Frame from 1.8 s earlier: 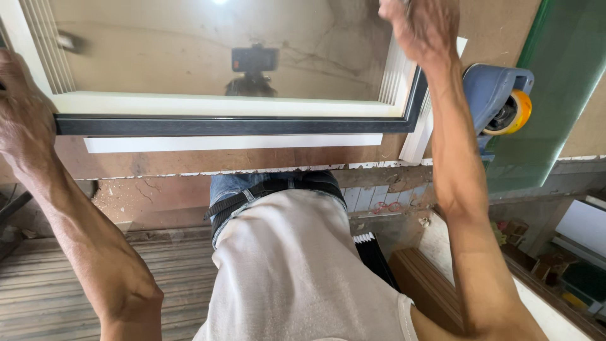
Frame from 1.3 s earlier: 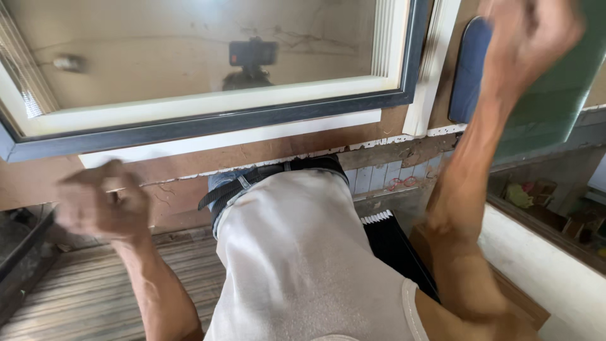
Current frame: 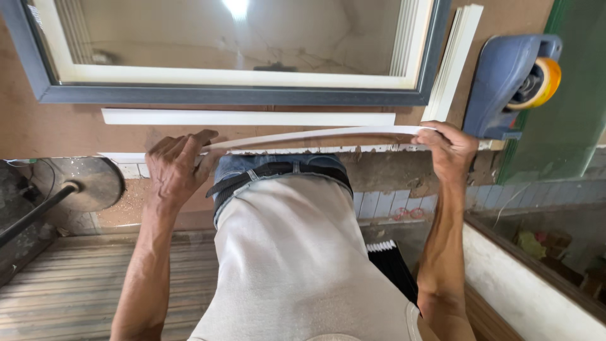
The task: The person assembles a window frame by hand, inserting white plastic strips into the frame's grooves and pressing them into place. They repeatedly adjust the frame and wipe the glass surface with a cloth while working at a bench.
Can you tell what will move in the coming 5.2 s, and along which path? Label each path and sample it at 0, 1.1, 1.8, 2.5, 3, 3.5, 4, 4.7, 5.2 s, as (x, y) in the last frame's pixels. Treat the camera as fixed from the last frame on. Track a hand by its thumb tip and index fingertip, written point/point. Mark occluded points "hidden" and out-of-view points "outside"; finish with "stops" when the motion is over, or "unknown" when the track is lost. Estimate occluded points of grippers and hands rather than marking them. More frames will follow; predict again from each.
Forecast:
long white plastic strip: (317, 134) outside hidden hidden outside stops
long white plastic strip: (248, 117) (248, 117) (258, 107) (297, 117) (232, 94) (228, 86) (222, 85) stops
short white plastic strip: (454, 64) (454, 64) (454, 64) (454, 64) (454, 64) (454, 64) (454, 64) (469, 46) outside
left hand: (219, 144)/(212, 133) outside (231, 122)/(226, 108) (227, 120)/(224, 117) (160, 97)/(142, 86) (118, 93)/(72, 66) (91, 100)/(61, 67) (312, 94)/(310, 76) (412, 36)/outside
right hand: (423, 129)/(424, 122) outside (379, 122)/(387, 109) (383, 126)/(386, 119) (388, 94)/(391, 85) (379, 104)/(387, 94) (427, 97)/(441, 90) (441, 98)/(445, 97) (413, 43)/(425, 30)

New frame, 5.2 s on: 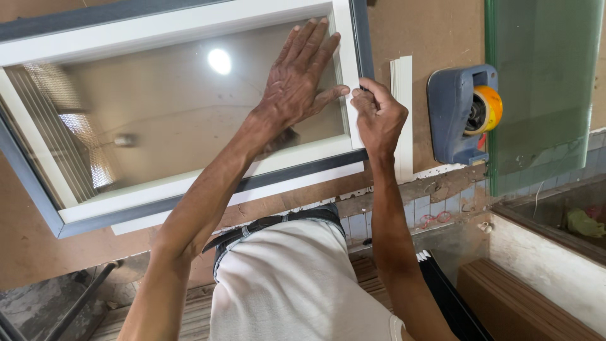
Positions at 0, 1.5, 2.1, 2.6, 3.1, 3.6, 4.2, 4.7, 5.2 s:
short white plastic strip: (349, 71) (322, 82) stops
short white plastic strip: (403, 114) (402, 95) (233, 150) (220, 146) (17, 164) outside outside (11, 112) hidden
left hand: (349, 93)/(335, 37) (321, 178)/(313, 146) (254, 181)/(256, 149) (235, 161)/(239, 146) (46, 187)/(18, 164) (11, 148)/outside (10, 144)/outside (23, 136)/(19, 129) (146, 158)/(134, 146)
right hand: (354, 95)/(363, 80) (396, 145)/(402, 139) (271, 196)/(271, 173) (334, 169)/(339, 155) (374, 145)/(401, 136) (344, 157)/(352, 147) (348, 160)/(356, 152) (412, 173)/(423, 164) (455, 146)/(453, 137)

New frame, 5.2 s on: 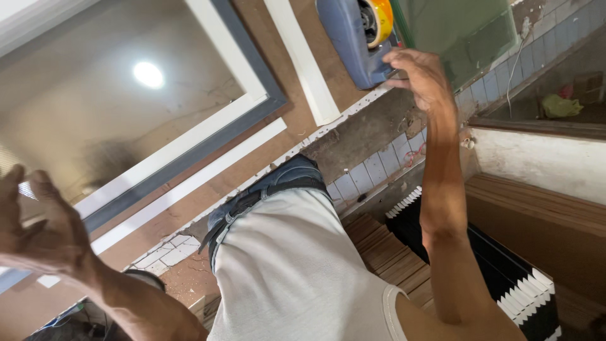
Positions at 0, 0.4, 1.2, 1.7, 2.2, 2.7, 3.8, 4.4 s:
piece of clear tape: hidden hidden (408, 86) (249, 48) outside outside outside outside
left hand: (56, 171)/(41, 164) (192, 136)/(185, 132) (268, 124)/(266, 119) (254, 61)/(248, 47) (176, 6)/(177, 8) outside outside outside
right hand: (397, 63)/(393, 55) (390, 68)/(383, 61) (392, 96)/(397, 94) (311, 45)/(262, 35) outside outside outside outside

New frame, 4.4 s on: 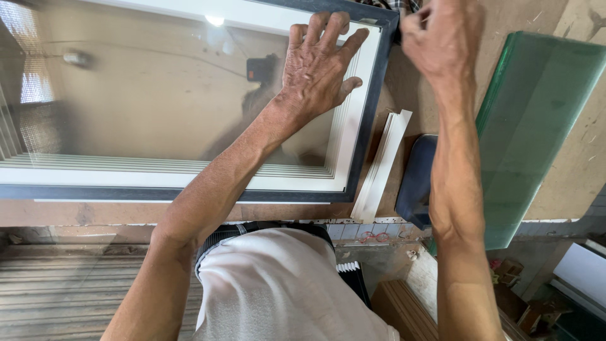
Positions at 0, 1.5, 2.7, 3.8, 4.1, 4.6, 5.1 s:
piece of clear tape: hidden (429, 219) (410, 257) (379, 246) (370, 229) (373, 209) (361, 199)
right hand: (430, 16)/(420, 14) (433, 220)/(431, 215) (413, 278)/(397, 247) (386, 259)/(400, 219) (366, 236)/(374, 222) (372, 227)/(370, 211) (359, 225)/(354, 203)

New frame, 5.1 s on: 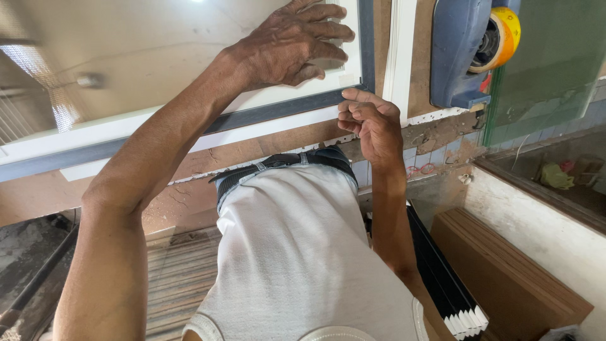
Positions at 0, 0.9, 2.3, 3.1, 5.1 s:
piece of clear tape: hidden hidden (469, 99) (454, 134) hidden
left hand: (319, 81)/(339, 63) (323, 82)/(336, 83) (384, 129)/(382, 112) (411, 156)/(410, 136) unknown
right hand: (357, 111)/(347, 95) (388, 150)/(378, 136) (478, 100)/(480, 94) (461, 145)/(456, 127) outside

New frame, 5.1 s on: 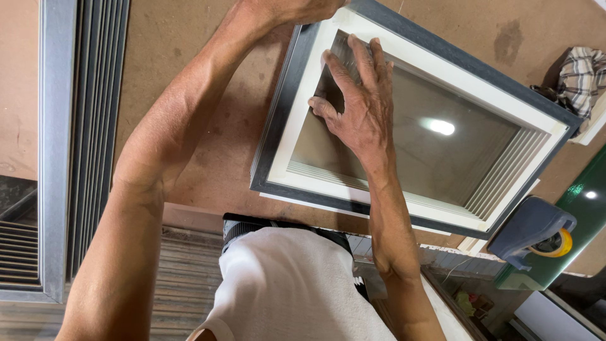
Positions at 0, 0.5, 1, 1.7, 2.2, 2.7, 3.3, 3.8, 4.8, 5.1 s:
piece of clear tape: hidden (346, 4) (340, 3) (329, 0) (372, 7) hidden hidden hidden hidden hidden
piece of clear tape: hidden hidden hidden hidden hidden hidden hidden (512, 270) (398, 274) (247, 249)
right hand: (307, 107)/(322, 61) (308, 110)/(323, 63) (308, 108)/(324, 61) (306, 112)/(320, 65) (326, 100)/(348, 52) (532, 268)/(547, 260) (526, 271)/(524, 265) (511, 273)/(513, 270) (428, 302)/(410, 266) (309, 226)/(302, 208)

